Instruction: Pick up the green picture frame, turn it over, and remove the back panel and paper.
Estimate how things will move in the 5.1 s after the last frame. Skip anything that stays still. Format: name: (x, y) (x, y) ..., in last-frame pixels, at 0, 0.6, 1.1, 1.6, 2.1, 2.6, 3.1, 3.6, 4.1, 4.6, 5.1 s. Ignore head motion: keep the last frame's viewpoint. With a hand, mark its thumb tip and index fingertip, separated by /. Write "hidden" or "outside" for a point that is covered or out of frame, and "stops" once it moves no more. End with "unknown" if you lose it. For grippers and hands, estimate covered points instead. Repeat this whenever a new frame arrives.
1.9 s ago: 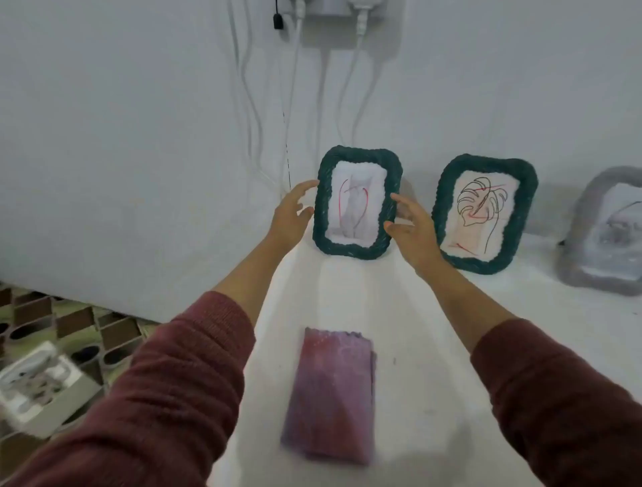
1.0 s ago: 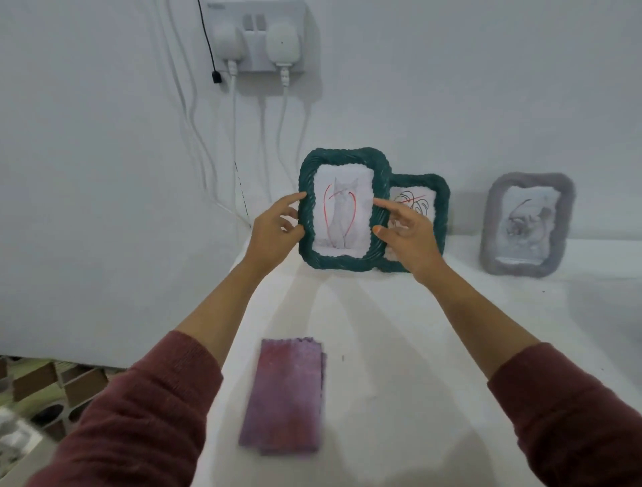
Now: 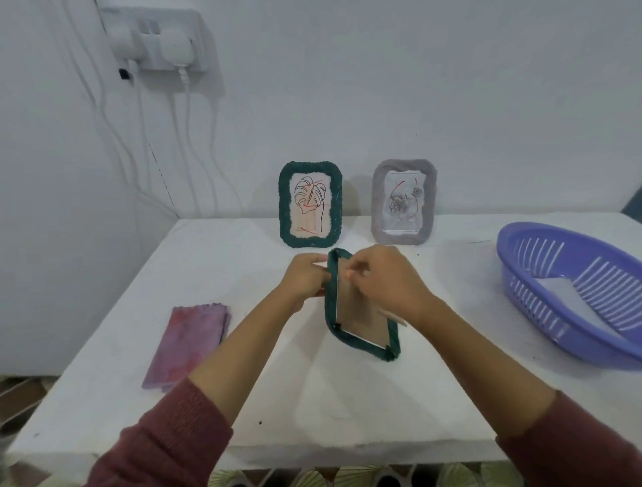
green picture frame: (361, 306) (357, 322) (354, 324) (350, 325) (351, 321) (353, 322) (354, 323) stops
brown cardboard back panel: (361, 309) (355, 321) (353, 323) (349, 323) (350, 319) (352, 320) (353, 320) (353, 318) (352, 320) (354, 317) (353, 311)
left hand: (327, 279)/(327, 259) (311, 289)/(318, 288) (321, 279)/(324, 279) (320, 274)/(319, 279) (321, 291)/(317, 289) (334, 367)/(328, 343) (331, 365)/(331, 359) (313, 300)/(315, 297) (318, 311)/(325, 320) (325, 300)/(333, 307) (326, 295)/(327, 280)
right hand: (346, 269)/(342, 269) (367, 307)/(361, 301) (373, 281)/(368, 281) (367, 279)/(375, 280) (377, 293)/(376, 281) (382, 373)/(384, 353) (382, 370)/(382, 356) (390, 314)/(390, 297) (378, 315)/(377, 302) (382, 318)/(379, 305) (379, 313)/(379, 297)

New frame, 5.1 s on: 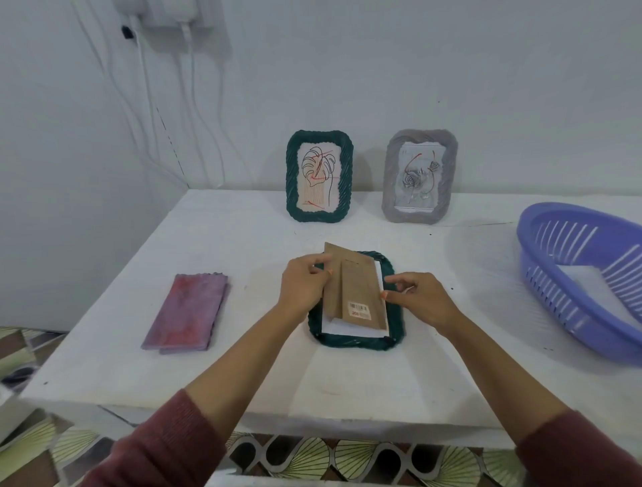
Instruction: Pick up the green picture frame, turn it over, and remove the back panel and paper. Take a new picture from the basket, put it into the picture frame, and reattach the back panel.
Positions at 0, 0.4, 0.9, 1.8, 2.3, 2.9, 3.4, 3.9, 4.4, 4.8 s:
brown cardboard back panel: (353, 288) (268, 278) (293, 298) (275, 295) stops
white paper with cat picture: (351, 327) (351, 327) (351, 327) (353, 298) (379, 279) (555, 319) (530, 324) stops
white paper with gray cat print: (596, 290) (596, 290) (596, 290) (596, 290) (596, 290) (596, 290) (631, 311) (594, 304) outside (483, 216)
left hand: (326, 270)/(329, 255) (241, 267)/(251, 255) (283, 264)/(279, 271) (329, 281)/(327, 266) (351, 252)/(358, 240) (510, 305)/(510, 301) (529, 254)/(514, 244) (540, 251)/(543, 240) (551, 225)/(537, 209) (468, 228)/(480, 231)
right hand: (380, 292)/(383, 276) (370, 301)/(372, 279) (371, 301)/(373, 279) (370, 302)/(373, 278) (473, 246)/(482, 215) (588, 297)/(593, 288) (607, 278)/(622, 275) (625, 320)/(636, 295) outside (473, 238)/(468, 245)

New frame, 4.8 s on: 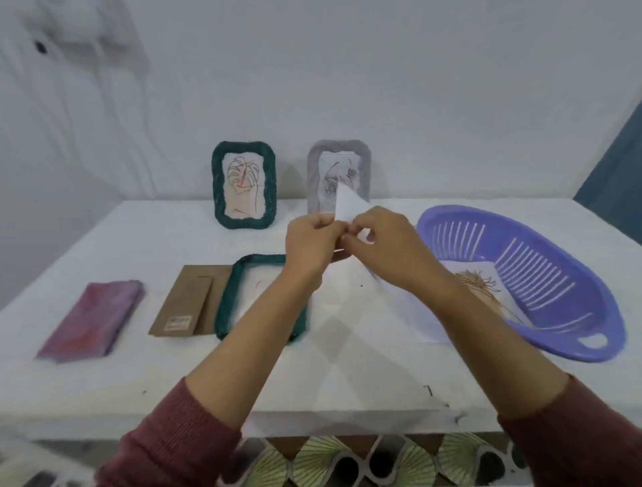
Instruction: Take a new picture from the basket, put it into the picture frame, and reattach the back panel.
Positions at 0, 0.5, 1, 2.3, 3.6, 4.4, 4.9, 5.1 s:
brown cardboard back panel: (191, 300) (191, 300) (191, 300) (191, 300) (191, 300) (196, 301) (188, 302) (168, 283)
white paper with gray cat print: (353, 213) (261, 294) (264, 297) (261, 296) stops
left hand: (344, 225)/(352, 227) (248, 278)/(243, 268) (248, 284)/(243, 271) (246, 291)/(245, 275) (201, 270)/(189, 254) (206, 312)/(182, 275) (190, 307)/(185, 279) (170, 285)/(167, 257)
right hand: (341, 233)/(343, 240) (284, 292)/(293, 281) (286, 288)/(294, 277) (288, 298)/(290, 281) stops

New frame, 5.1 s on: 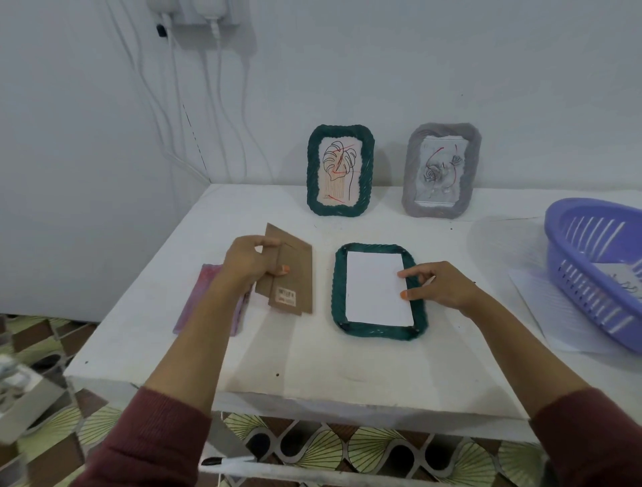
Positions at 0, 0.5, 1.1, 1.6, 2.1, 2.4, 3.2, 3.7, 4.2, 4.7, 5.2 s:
brown cardboard back panel: (286, 269) (375, 280) (379, 283) (380, 284) (379, 289) stops
white paper with gray cat print: (377, 289) (378, 319) (378, 319) (378, 319) hidden hidden hidden hidden hidden hidden hidden
left hand: (289, 271)/(280, 243) (372, 283)/(364, 258) (382, 280)/(355, 261) (381, 284)/(363, 273) (384, 289)/(361, 284) (385, 292)/(354, 277) (342, 308)/(339, 303) (345, 311)/(340, 310) (356, 322)/(356, 314) (352, 329)/(346, 323) (355, 324)/(347, 322)
right hand: (400, 293)/(397, 276) (408, 262)/(401, 262) (402, 275)/(403, 261) (402, 277)/(401, 263) (407, 275)/(411, 278) (403, 275)/(403, 269) (409, 300)/(410, 303) (400, 300)/(408, 297) (409, 324)/(409, 311) (414, 324)/(426, 320) (412, 322)/(423, 328)

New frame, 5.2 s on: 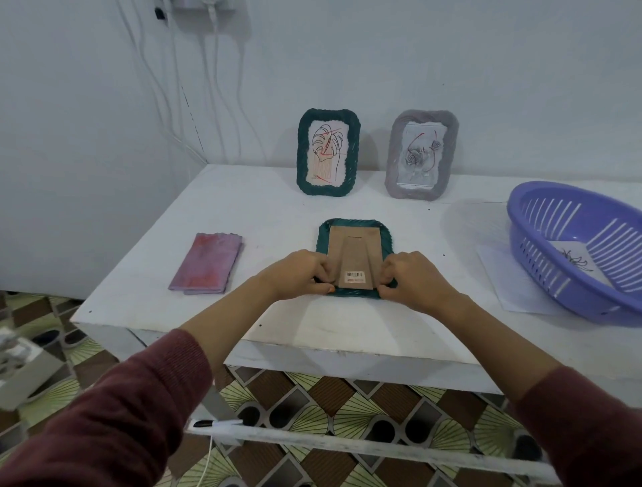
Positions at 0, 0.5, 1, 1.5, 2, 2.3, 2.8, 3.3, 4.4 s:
left hand: (332, 286)/(326, 285) (329, 280)/(329, 282) (335, 248)/(336, 252) (335, 226)/(334, 219) (337, 229)/(334, 225) (337, 227)/(336, 217) (336, 228)/(335, 223) (336, 228)/(334, 226) (331, 248)/(330, 249)
right hand: (383, 285)/(392, 291) (385, 280)/(390, 285) (384, 263)/(388, 267) (374, 228)/(375, 219) (374, 228)/(375, 225) (375, 228)/(375, 226) (375, 228)/(375, 226) (376, 228)/(373, 226) (395, 260)/(391, 248)

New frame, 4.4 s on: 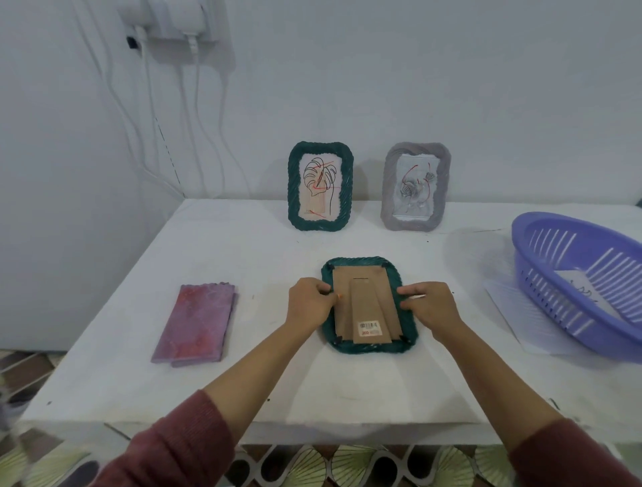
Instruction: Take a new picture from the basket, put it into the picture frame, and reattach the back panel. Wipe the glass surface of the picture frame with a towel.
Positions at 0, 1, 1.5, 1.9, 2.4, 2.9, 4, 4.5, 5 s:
pink-purple towel: (196, 323) (196, 323) (196, 323) (179, 326) (322, 277) (413, 248) (380, 303) (379, 286) (378, 284)
left hand: (338, 294)/(336, 295) (323, 280)/(331, 285) (318, 272)/(308, 260) (216, 300)/(200, 288) (320, 254)/(315, 218) (331, 277)/(321, 260) stops
right hand: (406, 303)/(400, 288) (392, 290)/(392, 268) (390, 293)/(393, 267) (391, 293)/(393, 269) (354, 256)/(361, 242) (402, 240)/(404, 233) (384, 315)/(361, 297) (390, 289)/(373, 273) (367, 297)/(355, 285)

